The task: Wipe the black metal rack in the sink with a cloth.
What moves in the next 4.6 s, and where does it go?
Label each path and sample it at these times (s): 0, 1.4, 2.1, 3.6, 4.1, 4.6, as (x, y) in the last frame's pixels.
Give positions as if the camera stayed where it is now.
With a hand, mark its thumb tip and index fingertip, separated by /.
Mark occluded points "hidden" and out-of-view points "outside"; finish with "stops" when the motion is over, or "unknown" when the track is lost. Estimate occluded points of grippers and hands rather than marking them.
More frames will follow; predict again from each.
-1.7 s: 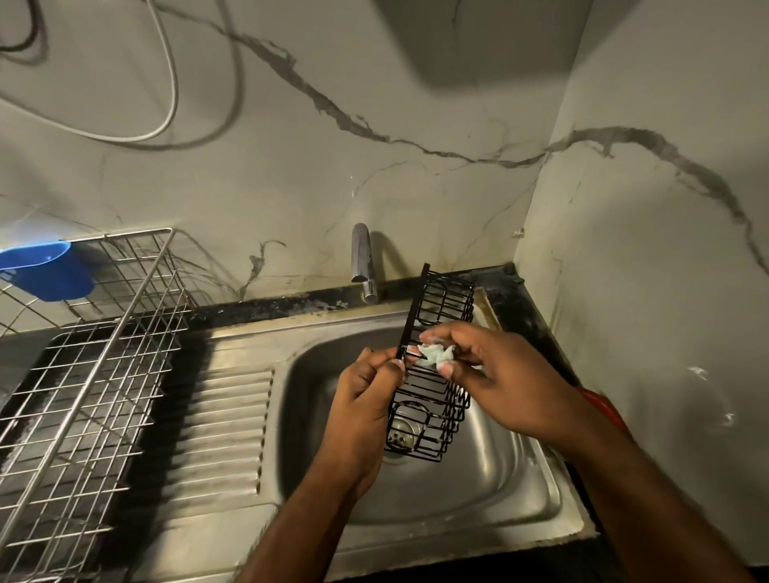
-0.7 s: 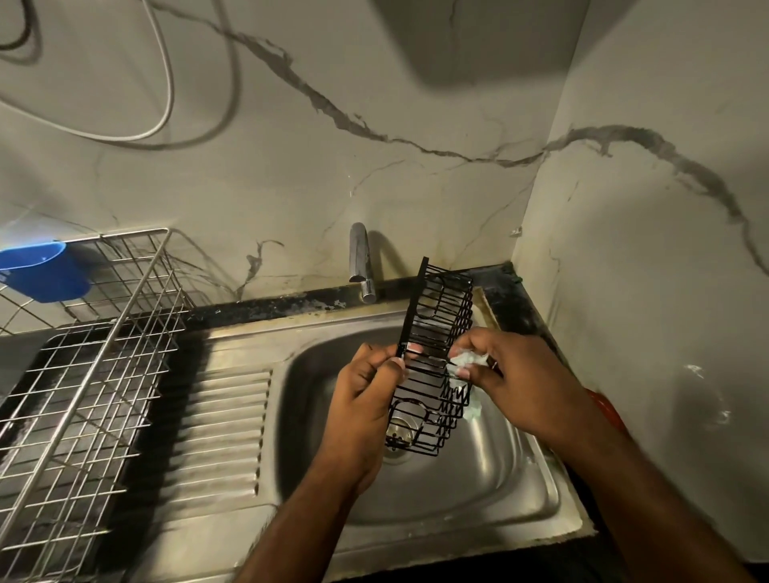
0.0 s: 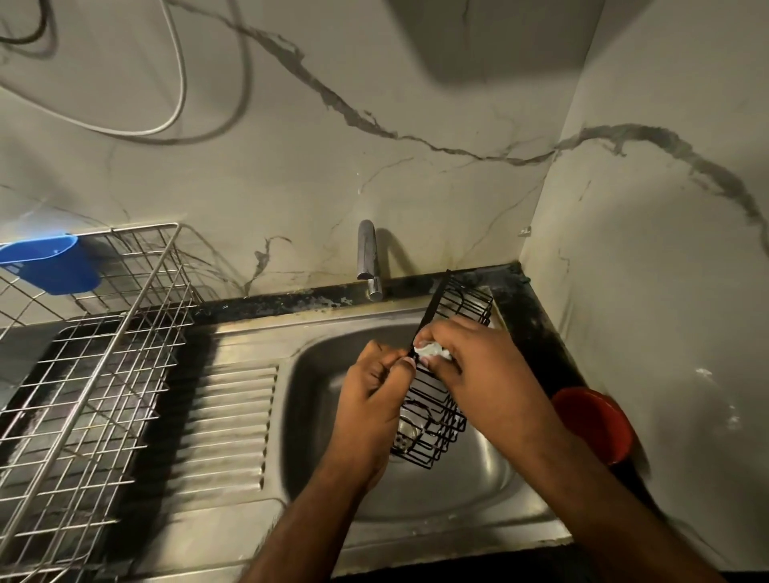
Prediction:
black wire rack: (441, 373) (449, 363) (423, 385) (416, 366) (429, 371) (428, 373)
small pale green cloth: (434, 351) (455, 348) (431, 394) (456, 363) (426, 379) (433, 378)
left hand: (411, 358)/(424, 366) (418, 361)/(430, 364) (401, 355)/(421, 362) (378, 327)/(399, 339) (402, 341)/(421, 350) (398, 330)/(427, 343)
right hand: (421, 354)/(413, 340) (441, 352)/(438, 334) (422, 398)/(429, 382) (471, 363)/(448, 347) (413, 372)/(410, 361) (439, 377)/(424, 374)

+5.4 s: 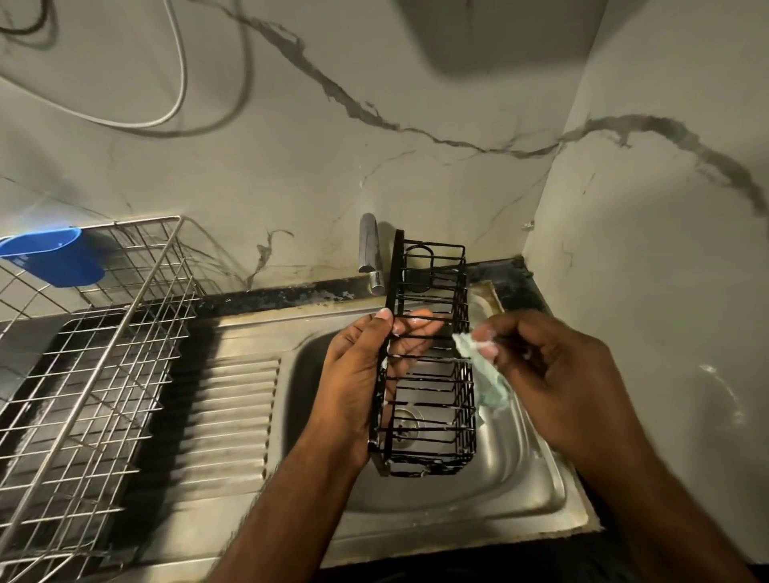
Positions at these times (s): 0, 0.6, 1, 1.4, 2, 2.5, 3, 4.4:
black wire rack: (428, 357) (436, 373) (440, 379) (443, 381) (440, 383) (433, 398) (439, 369) (444, 384)
small pale green cloth: (479, 364) (425, 346) (424, 354) (433, 337) (448, 353) (450, 357) (457, 351) (450, 324)
left hand: (390, 310)/(414, 324) (395, 320)/(428, 336) (361, 312)/(427, 344) (363, 314)/(438, 344) (384, 311)/(437, 345) (410, 334)/(424, 342) (395, 319)/(437, 335) (408, 322)/(441, 335)
right hand: (487, 349)/(476, 335) (424, 349)/(403, 328) (432, 346)/(403, 338) (434, 334)/(416, 323) (436, 357)/(432, 338) (442, 358)/(437, 345) (457, 345)/(447, 339) (460, 328)/(443, 309)

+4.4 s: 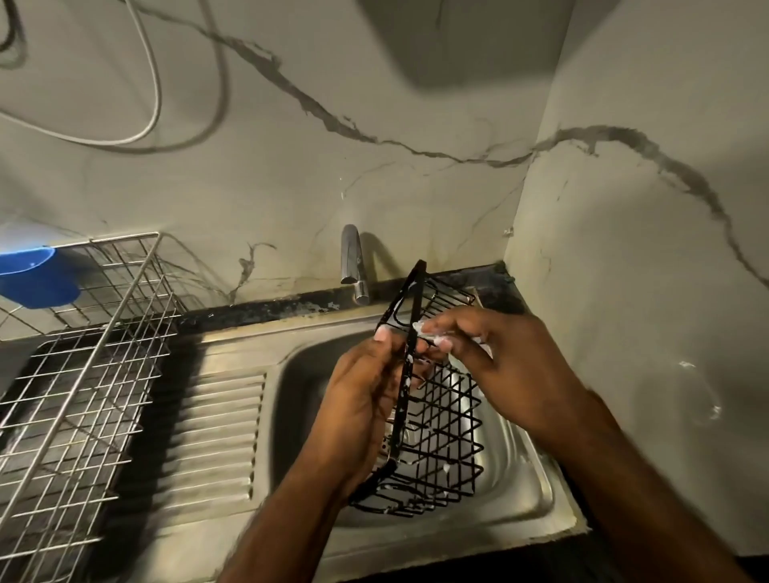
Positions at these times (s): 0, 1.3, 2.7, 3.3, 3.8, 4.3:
black wire rack: (425, 394) (447, 377) (444, 376) (452, 375) (443, 365) (427, 349)
small pale green cloth: (429, 334) (432, 311) (448, 316) (452, 326) (453, 338) (457, 348)
left hand: (387, 334)/(422, 345) (414, 362)/(433, 368) (411, 361)/(432, 365) (411, 362)/(432, 366) (397, 350)/(417, 353) (383, 342)/(404, 343)
right hand: (440, 338)/(422, 320) (454, 321)/(436, 311) (454, 325)/(459, 307) (466, 337)/(461, 311) (471, 349)/(455, 326) (475, 356)/(455, 334)

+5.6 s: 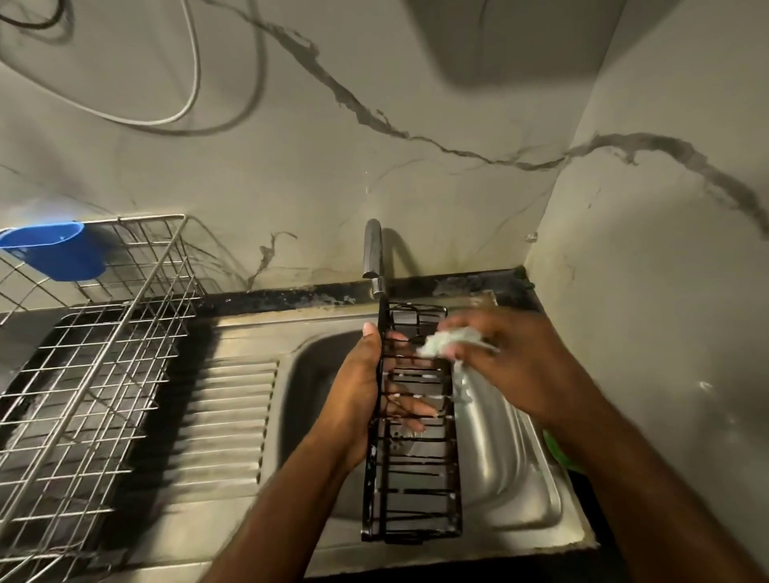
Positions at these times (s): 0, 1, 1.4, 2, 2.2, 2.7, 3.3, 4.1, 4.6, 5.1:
black wire rack: (415, 421) (419, 419) (426, 421) (423, 405) (418, 413) (427, 400) (429, 405) (422, 409) (412, 407) (422, 407)
small pale green cloth: (449, 343) (405, 333) (432, 302) (435, 336) (451, 332) (447, 341) (476, 339) (446, 342) (412, 340) (424, 349)
left hand: (374, 323)/(417, 346) (370, 328)/(441, 342) (397, 332)/(447, 356) (399, 321)/(443, 341) (412, 335)/(442, 346) (398, 339)/(424, 341) (393, 331)/(418, 333) (400, 335)/(425, 332) (389, 338)/(407, 328) (399, 337)/(418, 333)
right hand: (447, 348)/(439, 323) (410, 334)/(396, 320) (420, 299)/(415, 279) (440, 344)/(426, 322) (438, 328)/(430, 313) (454, 349)/(444, 329) (487, 343)/(470, 318) (432, 341)/(436, 322) (429, 381)/(397, 343) (424, 351)/(416, 337)

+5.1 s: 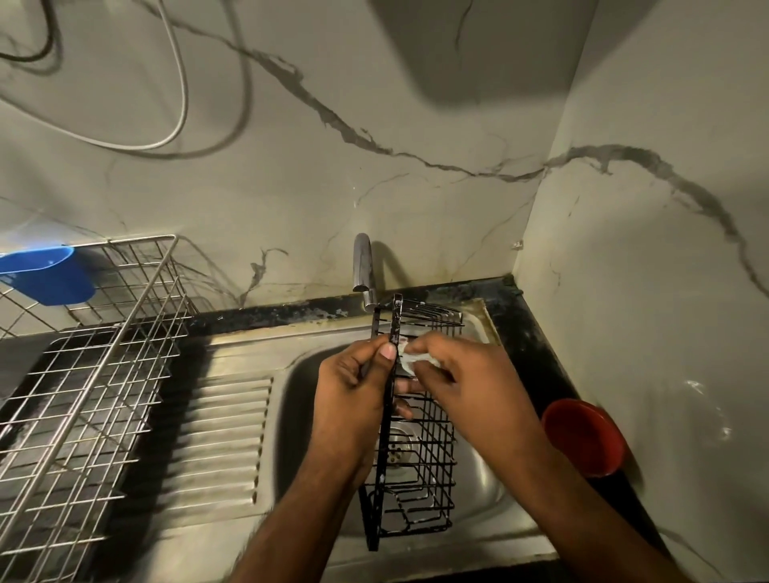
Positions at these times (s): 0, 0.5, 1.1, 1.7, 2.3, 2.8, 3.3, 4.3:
small pale green cloth: (413, 359) (444, 358) (463, 350) (409, 380) (438, 374) (463, 361) (448, 361) (410, 378)
left hand: (390, 349)/(408, 344) (382, 342)/(401, 338) (365, 331)/(384, 328) (385, 337)/(406, 339) (376, 334)/(399, 334) (380, 340)/(401, 340) (400, 353)/(418, 360) (388, 336)/(433, 344)
right hand: (414, 361)/(405, 348) (446, 358)/(439, 345) (468, 352)/(466, 336) (422, 383)/(402, 362) (446, 382)/(434, 360) (468, 350)/(459, 326) (445, 344)/(429, 320) (414, 390)/(389, 360)

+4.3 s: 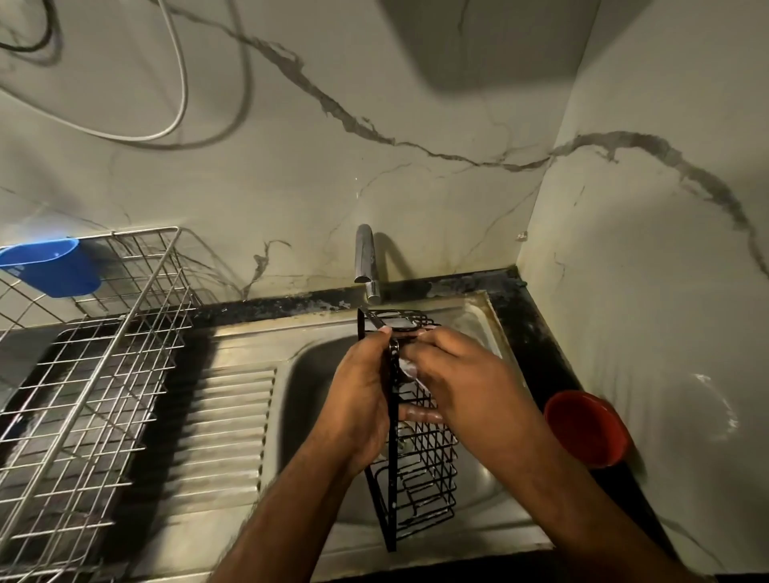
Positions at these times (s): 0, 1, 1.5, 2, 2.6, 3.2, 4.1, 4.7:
black wire rack: (413, 421) (414, 380) (420, 365) (424, 369) (423, 366) (432, 392) (442, 399) (438, 385)
small pale green cloth: (410, 368) (457, 355) (437, 345) (430, 356) (476, 358) (444, 331) (433, 334) (454, 335)
left hand: (388, 326)/(433, 334) (367, 323)/(411, 321) (404, 335)/(427, 342) (401, 338)/(439, 345) (392, 336)/(422, 339) (400, 341)/(446, 349) (425, 338)/(464, 364) (382, 319)/(439, 339)
right hand: (414, 380)/(389, 350) (462, 350)/(448, 335) (430, 346)/(421, 320) (440, 356)/(424, 337) (465, 339)/(463, 332) (445, 344)/(438, 305) (440, 325)/(429, 318) (440, 336)/(432, 325)

